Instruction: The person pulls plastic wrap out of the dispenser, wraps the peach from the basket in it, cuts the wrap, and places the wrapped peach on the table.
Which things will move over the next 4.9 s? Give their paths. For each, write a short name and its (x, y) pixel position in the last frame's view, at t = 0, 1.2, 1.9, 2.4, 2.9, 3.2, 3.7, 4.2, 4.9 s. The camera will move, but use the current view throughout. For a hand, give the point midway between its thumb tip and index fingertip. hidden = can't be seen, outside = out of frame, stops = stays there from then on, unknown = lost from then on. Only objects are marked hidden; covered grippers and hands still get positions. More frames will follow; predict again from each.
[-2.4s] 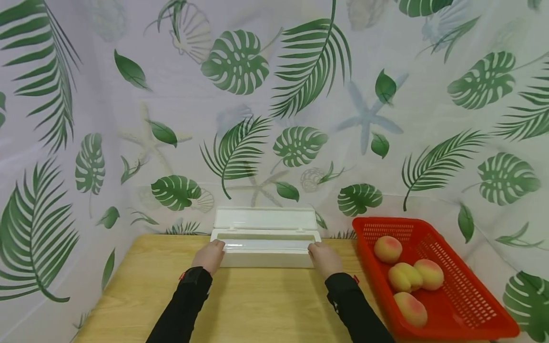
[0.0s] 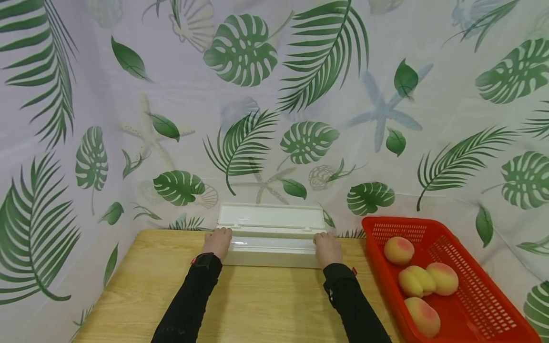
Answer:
clear plastic wrap: (273, 244) (274, 240) (274, 236) (274, 232) (275, 229) (276, 225) (275, 223) (277, 220) (275, 215)
left hand: (241, 233) (238, 224) (238, 220) (238, 216) (237, 211) (236, 208) (236, 204) (236, 200) (235, 193)
right hand: (321, 237) (325, 230) (327, 225) (328, 221) (330, 215) (331, 214) (333, 210) (335, 206) (338, 199)

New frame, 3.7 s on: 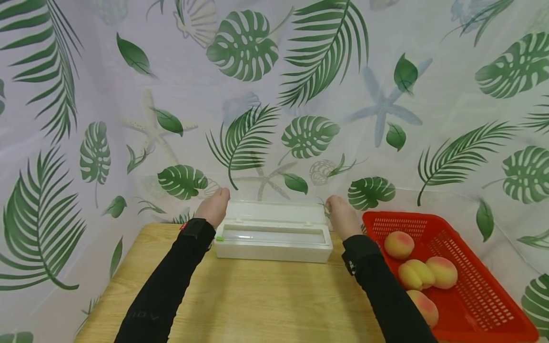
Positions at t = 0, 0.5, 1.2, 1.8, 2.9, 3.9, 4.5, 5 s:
clear plastic wrap: (276, 216) (278, 213) (276, 208) (277, 205) (278, 201) (278, 198) (280, 203) (281, 205)
left hand: (239, 198) (238, 194) (238, 186) (236, 180) (234, 170) (231, 163) (228, 173) (226, 173)
right hand: (333, 204) (336, 200) (339, 193) (342, 186) (347, 176) (354, 170) (360, 180) (366, 181)

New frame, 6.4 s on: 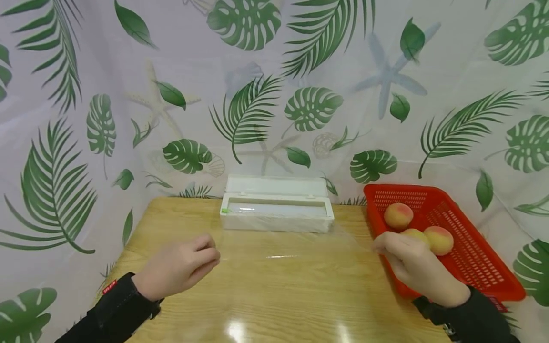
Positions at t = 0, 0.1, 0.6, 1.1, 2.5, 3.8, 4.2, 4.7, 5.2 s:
clear plastic wrap: (287, 233) (288, 248) (281, 275) (279, 279) stops
left hand: (232, 256) (234, 275) (229, 326) (232, 331) (227, 331) (255, 256) (251, 266) (247, 302) (250, 300)
right hand: (375, 244) (372, 263) (352, 320) (342, 336) (344, 334) (309, 259) (315, 262) (320, 299) (321, 293)

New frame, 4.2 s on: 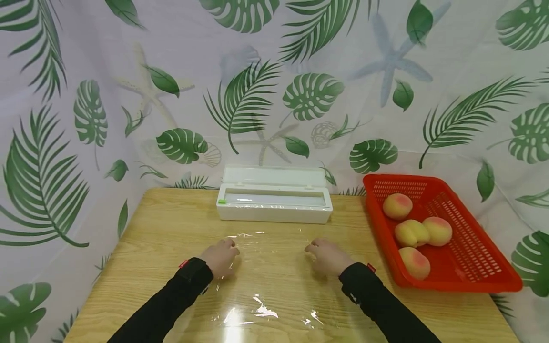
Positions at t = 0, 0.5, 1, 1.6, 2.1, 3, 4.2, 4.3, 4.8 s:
yellow-pink peach: (414, 263) (414, 263) (414, 263) (414, 263) (414, 263) (410, 259) (412, 238) (411, 237) (369, 236)
left hand: (249, 256) (245, 292) (248, 290) (253, 286) (252, 293) (252, 291) (257, 278) (261, 274) (282, 260)
right hand: (313, 253) (318, 289) (319, 284) (359, 235) (404, 234) (406, 251) (412, 237) (412, 234) (373, 233)

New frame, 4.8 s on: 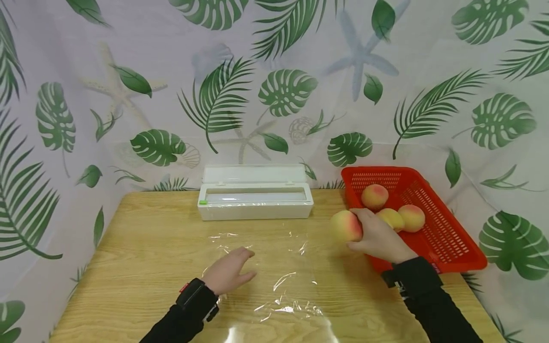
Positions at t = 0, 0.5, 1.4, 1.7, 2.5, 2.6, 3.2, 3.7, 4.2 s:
yellow-pink peach: (347, 227) (287, 247) (254, 275) (254, 279) stops
left hand: (265, 256) (269, 249) (259, 266) (259, 272) (239, 295) (236, 305) (233, 311) (232, 302) (234, 288)
right hand: (351, 223) (296, 241) (266, 264) (266, 268) (281, 275) (291, 286) (298, 308) (297, 299) (275, 308)

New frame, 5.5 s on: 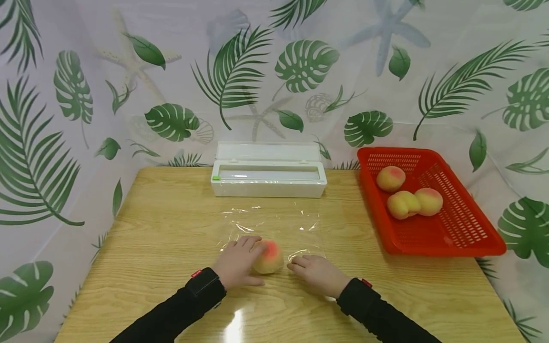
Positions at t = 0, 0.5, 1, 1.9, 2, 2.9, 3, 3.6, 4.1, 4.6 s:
clear plastic wrap: (271, 236) (271, 235) (271, 232) (277, 230) (276, 229) (278, 227) (275, 226) (272, 221) (271, 218) (271, 214)
yellow-pink peach: (268, 257) (269, 256) (269, 251) (266, 243) (265, 243) (266, 239) (265, 239) (267, 238) (267, 234) (266, 230)
left hand: (275, 255) (279, 252) (279, 245) (278, 232) (278, 231) unknown
right hand: (300, 262) (303, 260) (316, 251) (288, 248) (284, 246) (279, 238) (279, 238) (279, 234) (279, 228) (277, 222)

